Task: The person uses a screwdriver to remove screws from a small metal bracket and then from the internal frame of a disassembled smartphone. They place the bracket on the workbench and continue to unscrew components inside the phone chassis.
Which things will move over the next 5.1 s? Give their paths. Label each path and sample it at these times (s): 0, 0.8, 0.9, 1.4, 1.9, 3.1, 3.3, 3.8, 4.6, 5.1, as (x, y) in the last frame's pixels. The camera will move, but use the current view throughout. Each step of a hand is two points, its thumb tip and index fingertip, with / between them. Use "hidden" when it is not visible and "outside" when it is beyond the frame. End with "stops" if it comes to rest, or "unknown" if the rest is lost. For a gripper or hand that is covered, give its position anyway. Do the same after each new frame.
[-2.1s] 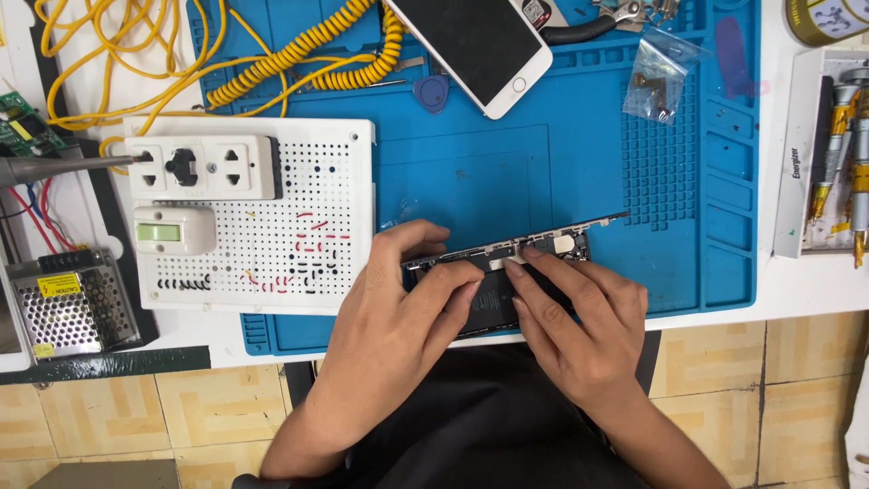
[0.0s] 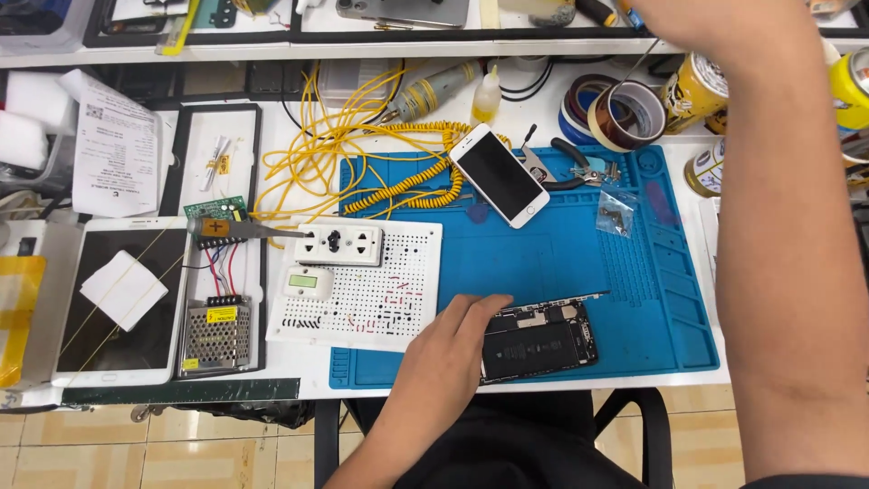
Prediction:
left hand: (476, 335)/(505, 300) (487, 320)/(501, 304) (488, 320)/(501, 303) (488, 317)/(502, 301) (489, 312)/(499, 298) (491, 310)/(500, 291) (494, 310)/(499, 291) (493, 314)/(480, 284) (527, 357)/(519, 331) (532, 355)/(520, 324)
right hand: (589, 7)/outside (540, 288)/(520, 239) (543, 290)/(521, 242) (588, 281)/(549, 229) (582, 304)/(561, 287) (578, 304)/(564, 294) (579, 306)/(564, 295) (589, 309)/(565, 278) (565, 350)/(562, 322) (561, 350)/(558, 318)

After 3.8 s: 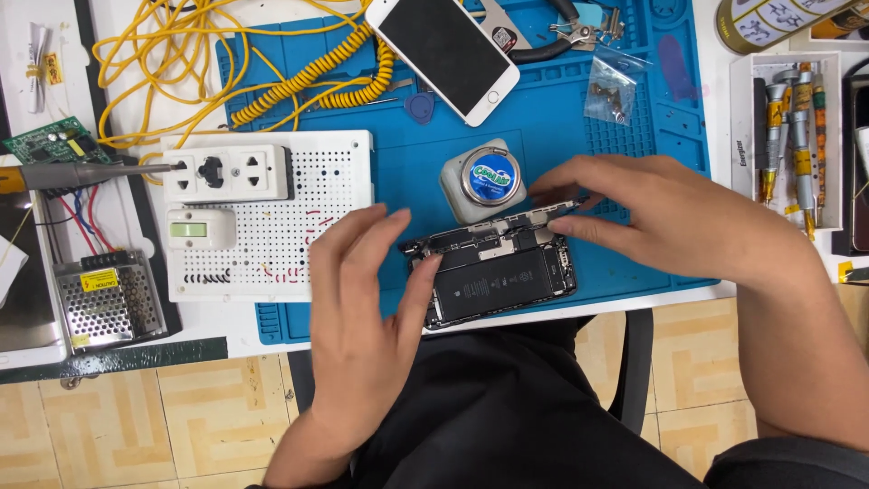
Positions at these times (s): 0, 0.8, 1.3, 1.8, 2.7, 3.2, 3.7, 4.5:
silver screwdriver with yellow tape: (802, 152) (802, 152) (802, 152) (802, 152) (802, 152) (802, 152) (802, 152) (826, 110)
left hand: (428, 263)/(402, 227) (485, 298)/(476, 265) (490, 295)/(477, 256) (489, 293)/(479, 254) (494, 299)/(483, 261) (457, 306)/(456, 272) (472, 309)/(463, 273) (475, 318)/(462, 285)
right hand: (562, 234)/(535, 192) (533, 282)/(530, 249) (528, 283)/(525, 244) (525, 283)/(523, 246) (552, 290)/(556, 249) (822, 193)/(851, 173) (782, 151)/(809, 131) (820, 121)/(829, 137)

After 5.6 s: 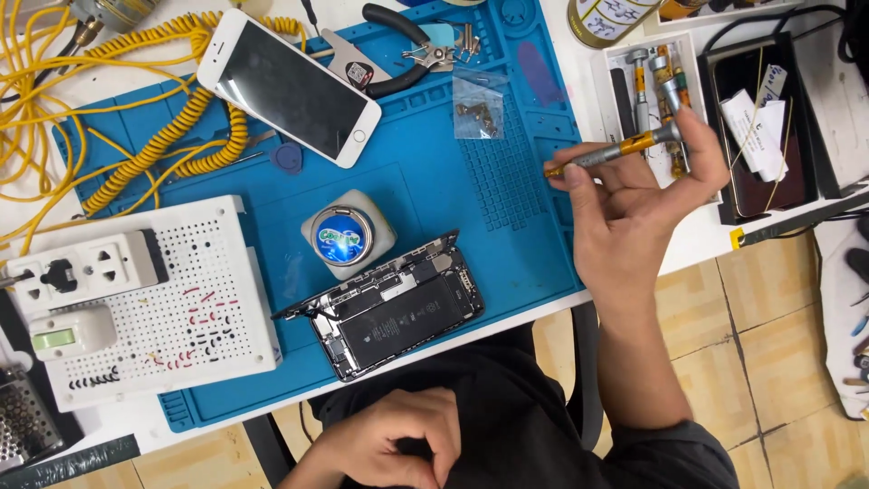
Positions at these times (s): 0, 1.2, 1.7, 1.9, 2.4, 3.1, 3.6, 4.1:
silver screwdriver with yellow tape: (614, 151) (627, 345) (589, 382) (587, 380) (587, 379) (588, 384) (587, 390) (585, 380)
left hand: (444, 486)/(445, 483) (513, 404)/(471, 353) (485, 429)/(457, 406) (483, 426)/(458, 409) (475, 417)/(457, 406) (478, 421)/(461, 410) (480, 415)/(462, 402) (474, 421)/(430, 385)
right hand: (575, 163)/(667, 124) (596, 352)/(740, 273) (551, 378)/(699, 306) (548, 376)/(698, 311) (545, 379)/(695, 315) (545, 370)/(697, 323) (549, 369)/(690, 332) (550, 348)/(692, 316)

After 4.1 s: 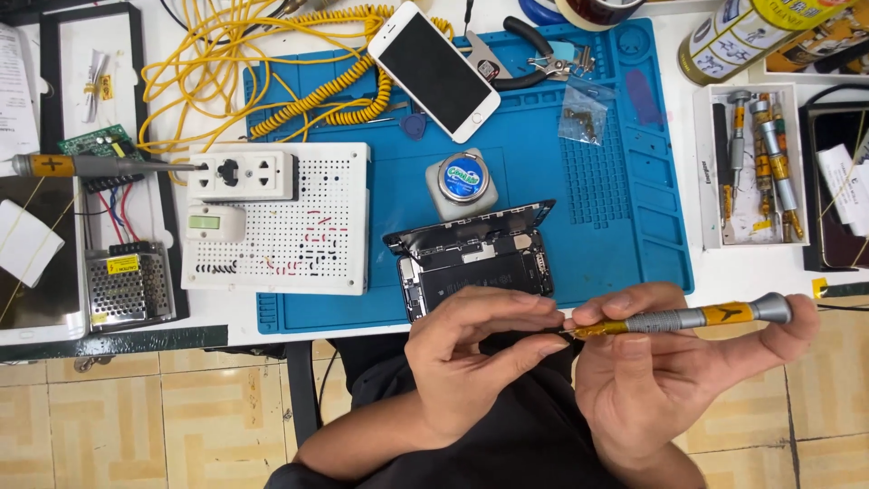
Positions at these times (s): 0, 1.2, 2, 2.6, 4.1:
silver screwdriver with yellow tape: (676, 319) (544, 233) (528, 227) (516, 239) (502, 237)
left hand: (558, 350)/(528, 305) (486, 289)/(474, 252) stops
right hand: (628, 320)/(780, 303) (528, 239)/(570, 226) (515, 241)/(551, 215) (511, 257)/(541, 240) (498, 251)/(512, 232)

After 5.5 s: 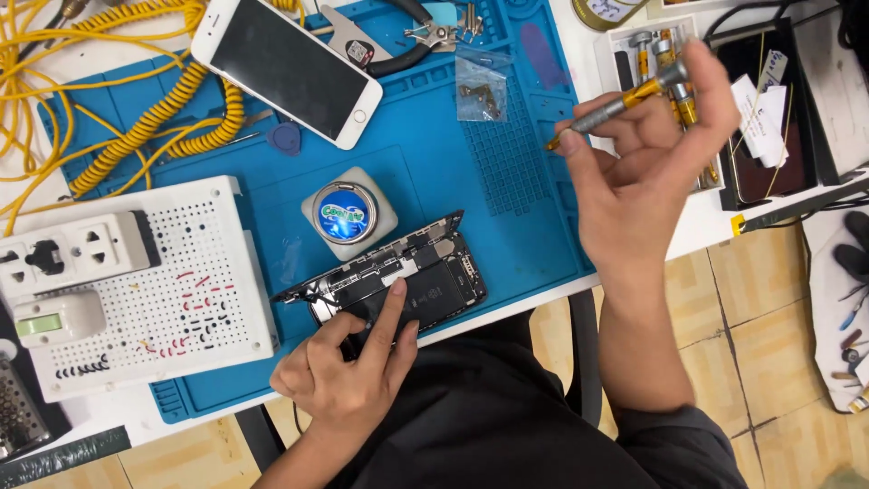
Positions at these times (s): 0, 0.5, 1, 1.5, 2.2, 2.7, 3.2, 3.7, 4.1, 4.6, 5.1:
opened black smartphone with raised screen: (394, 287) (391, 287) (374, 338) (374, 338) (374, 338) (374, 338) (367, 313) (366, 297) stops
silver screwdriver with yellow tape: (614, 107) (579, 106) (627, 243) (596, 326) (622, 340) (642, 365) (553, 302) (427, 276) (422, 275) stops
left hand: (413, 320)/(393, 287) (417, 342)/(397, 317) (480, 421)/(425, 399) (505, 442)/(480, 420) (497, 441)/(482, 426) (499, 433)/(483, 414) (392, 342)/(379, 349) (426, 322)/(384, 284) (425, 322)/(377, 282) (416, 320)/(376, 282) (404, 318)/(377, 286)
right hand: (568, 128)/(690, 61) (538, 135)/(627, 59) (593, 284)/(722, 169) (561, 376)/(691, 253) (563, 367)/(746, 303) (562, 346)/(749, 351) (514, 290)/(620, 306) (424, 272)/(458, 283) (423, 270)/(444, 287) stops

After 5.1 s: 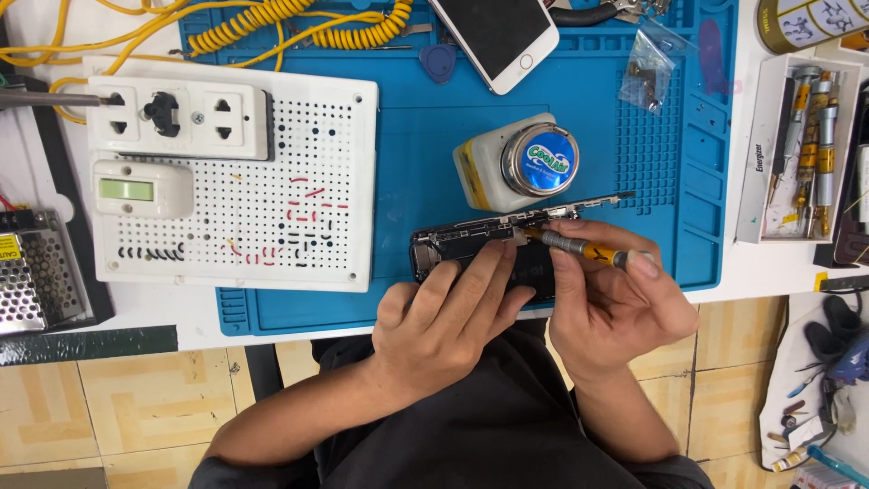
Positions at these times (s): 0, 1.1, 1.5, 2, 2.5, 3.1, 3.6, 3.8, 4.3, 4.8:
opened black smartphone with raised screen: (505, 254) (502, 258) (502, 257) (502, 258) (499, 260) (498, 260) (497, 260) (497, 260) (516, 259) (527, 260)
silver screwdriver with yellow tape: (581, 249) (574, 250) (572, 248) (568, 248) (562, 254) (558, 256) (562, 256) (561, 256) (571, 254) (583, 251)
left hand: (533, 290)/(507, 249) (527, 289)/(504, 250) (526, 289)/(507, 249) (525, 289)/(505, 247) (523, 289)/(505, 247) (523, 289)/(504, 247) (523, 290)/(505, 246) (522, 289)/(507, 248) (530, 285)/(516, 253) (537, 283)/(525, 254)
right hand: (563, 247)/(639, 267) (559, 250)/(628, 264) (558, 251)/(627, 266) (563, 257)/(623, 263) (561, 264)/(609, 276) (556, 268)/(596, 279) (563, 266)/(597, 279) (561, 269)/(598, 281) (558, 260)/(601, 270) (556, 257)/(616, 259)

